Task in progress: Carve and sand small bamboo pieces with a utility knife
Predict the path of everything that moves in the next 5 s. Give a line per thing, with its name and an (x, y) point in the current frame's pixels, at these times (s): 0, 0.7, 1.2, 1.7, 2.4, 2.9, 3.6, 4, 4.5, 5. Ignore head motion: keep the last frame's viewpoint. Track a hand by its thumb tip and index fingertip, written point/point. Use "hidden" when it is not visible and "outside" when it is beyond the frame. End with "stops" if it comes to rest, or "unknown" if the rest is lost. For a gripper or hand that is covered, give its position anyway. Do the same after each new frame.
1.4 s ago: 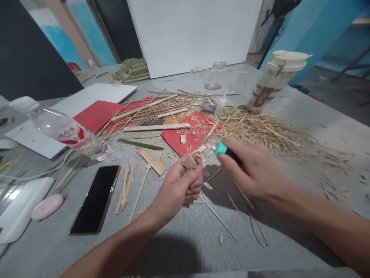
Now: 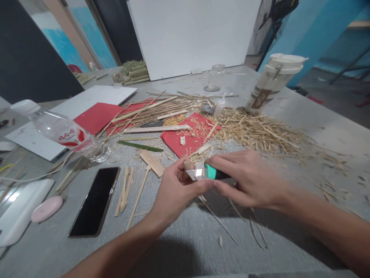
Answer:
green and black utility knife: (210, 171) (211, 174) (211, 171) (210, 172) (209, 168) (212, 156) (211, 159) (216, 147) (217, 151) (218, 151)
flat carved bamboo piece: (188, 166) (187, 166) (188, 166) (187, 166) (184, 174) (192, 178) (187, 177) (184, 175) (185, 175) (188, 170)
left hand: (220, 183)/(191, 178) (219, 179)/(191, 179) (219, 177)/(195, 180) (217, 177)/(193, 177) (212, 172)/(196, 178) (208, 170)/(192, 188) (204, 166)/(188, 186) (184, 157)/(187, 181) (188, 166)/(191, 181) (196, 163)/(195, 167)
right hand: (210, 180)/(214, 177) (210, 182)/(217, 180) (210, 180)/(216, 178) (209, 181)/(216, 179) (208, 177)/(214, 175) (211, 165)/(220, 165) (211, 167)/(219, 166) (214, 154)/(221, 159) (214, 158)/(222, 163) (206, 157)/(211, 164)

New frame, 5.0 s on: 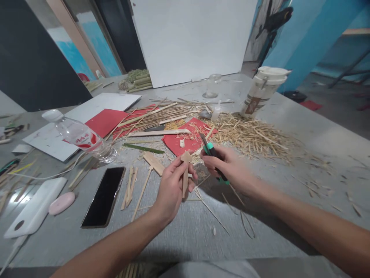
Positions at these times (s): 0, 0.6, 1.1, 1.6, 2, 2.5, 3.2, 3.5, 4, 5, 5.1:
green and black utility knife: (211, 152) (214, 157) (195, 184) (201, 134) (198, 138) (194, 129) (196, 157) (192, 192) (186, 200) (190, 197) (189, 198)
flat carved bamboo piece: (186, 168) (196, 167) (120, 160) (137, 225) (158, 227) (157, 234) (147, 231) (158, 238) (168, 236) (171, 219) (169, 217)
thin bamboo sliver: hidden hidden hidden hidden hidden hidden hidden (192, 221) (186, 235) (180, 213) (179, 214)
left hand: (192, 162)/(192, 165) (202, 170)/(204, 162) (133, 159)/(139, 163) (144, 233)/(151, 220) (162, 226)/(165, 211) (163, 228)/(166, 216) (161, 233)/(158, 213) (191, 255)/(164, 194) (202, 262)/(172, 187) (190, 238)/(176, 187) (187, 233)/(176, 188)
right hand: (201, 157)/(206, 163) (199, 165)/(206, 163) (178, 194)/(190, 194) (188, 144)/(190, 138) (197, 146)/(199, 138) (192, 144)/(194, 136) (187, 174)/(193, 168) (178, 213)/(182, 195) (174, 227)/(177, 211) (179, 227)/(180, 208) (179, 228)/(180, 209)

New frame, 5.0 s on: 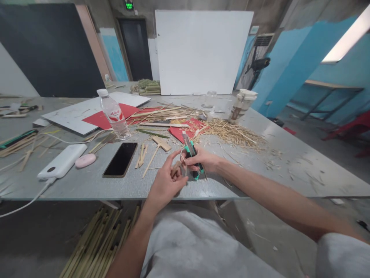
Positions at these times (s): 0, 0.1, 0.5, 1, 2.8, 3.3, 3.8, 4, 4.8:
green and black utility knife: (191, 151) (191, 151) (191, 152) (192, 150) (218, 260) (264, 224) (327, 176) (213, 136) (192, 156)
flat carved bamboo piece: (176, 169) (174, 168) (170, 166) (171, 170) (172, 169) (172, 170) (173, 164) (177, 160) (175, 157)
left hand: (189, 178)/(181, 151) (187, 176)/(180, 152) (184, 172)/(182, 157) (185, 173)/(183, 176) (185, 170)/(185, 172) (185, 170)/(185, 173) (180, 163)/(172, 164) (180, 158)/(175, 161) (183, 160)/(177, 161)
right hand: (184, 164)/(183, 163) (184, 164)/(183, 163) (184, 161)/(184, 162) (184, 165)/(181, 162) outside/(285, 277) unknown

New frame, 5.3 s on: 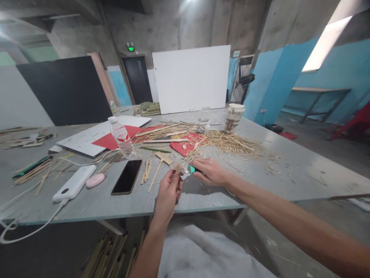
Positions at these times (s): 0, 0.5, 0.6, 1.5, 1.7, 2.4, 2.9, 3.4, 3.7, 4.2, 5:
green and black utility knife: (193, 169) (192, 172) (191, 170) (193, 166) (193, 169) (203, 145) (194, 169) (202, 153) (195, 167) (192, 162) (198, 152)
flat carved bamboo piece: (179, 169) (180, 172) (178, 170) (178, 170) (178, 171) (178, 177) (178, 172) (182, 177) (180, 175) (178, 173) (176, 180)
left hand: (182, 170)/(181, 177) (184, 173)/(179, 179) (182, 172)/(177, 179) (185, 173)/(181, 177) (184, 172)/(181, 177) (181, 177)/(179, 185) (183, 174)/(181, 180) (185, 178)/(185, 185) (185, 175)/(184, 182) (183, 174)/(182, 179) (182, 177)/(173, 161)
right hand: (192, 175)/(191, 171) (193, 179)/(192, 173) (192, 178)/(191, 172) (191, 172)/(193, 169) (192, 175)/(194, 172) (200, 151)/(201, 153) (193, 175)/(196, 172) (198, 158)/(202, 159) (195, 172)/(197, 169) (191, 165)/(195, 164) (196, 155)/(196, 158)

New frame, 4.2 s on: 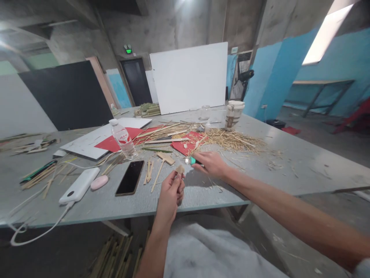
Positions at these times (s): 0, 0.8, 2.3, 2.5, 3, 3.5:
green and black utility knife: (193, 161) (199, 151) (203, 148) (198, 150) stops
flat carved bamboo piece: (180, 171) (178, 178) (187, 148) (188, 151) (190, 156) (190, 154)
left hand: (185, 172)/(184, 178) (184, 176)/(174, 160) (189, 141)/(185, 142) (190, 144)/(187, 144) (192, 146)/(190, 147) (189, 152)/(192, 148)
right hand: (193, 164)/(197, 162) (197, 153)/(197, 156) (195, 150)/(202, 149) stops

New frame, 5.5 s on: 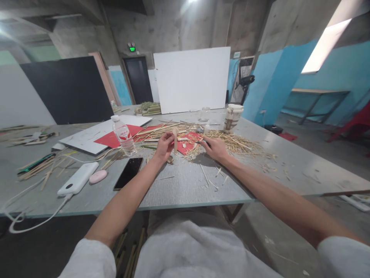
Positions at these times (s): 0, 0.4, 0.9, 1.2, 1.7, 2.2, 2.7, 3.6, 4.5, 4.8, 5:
green and black utility knife: (203, 140) (202, 139) (197, 143) stops
flat carved bamboo piece: hidden (175, 141) (184, 145) (183, 146) (182, 145) (183, 144) stops
right hand: (199, 145)/(203, 142) (201, 141)/(199, 141) (195, 147)/(193, 141) (193, 150)/(192, 143) stops

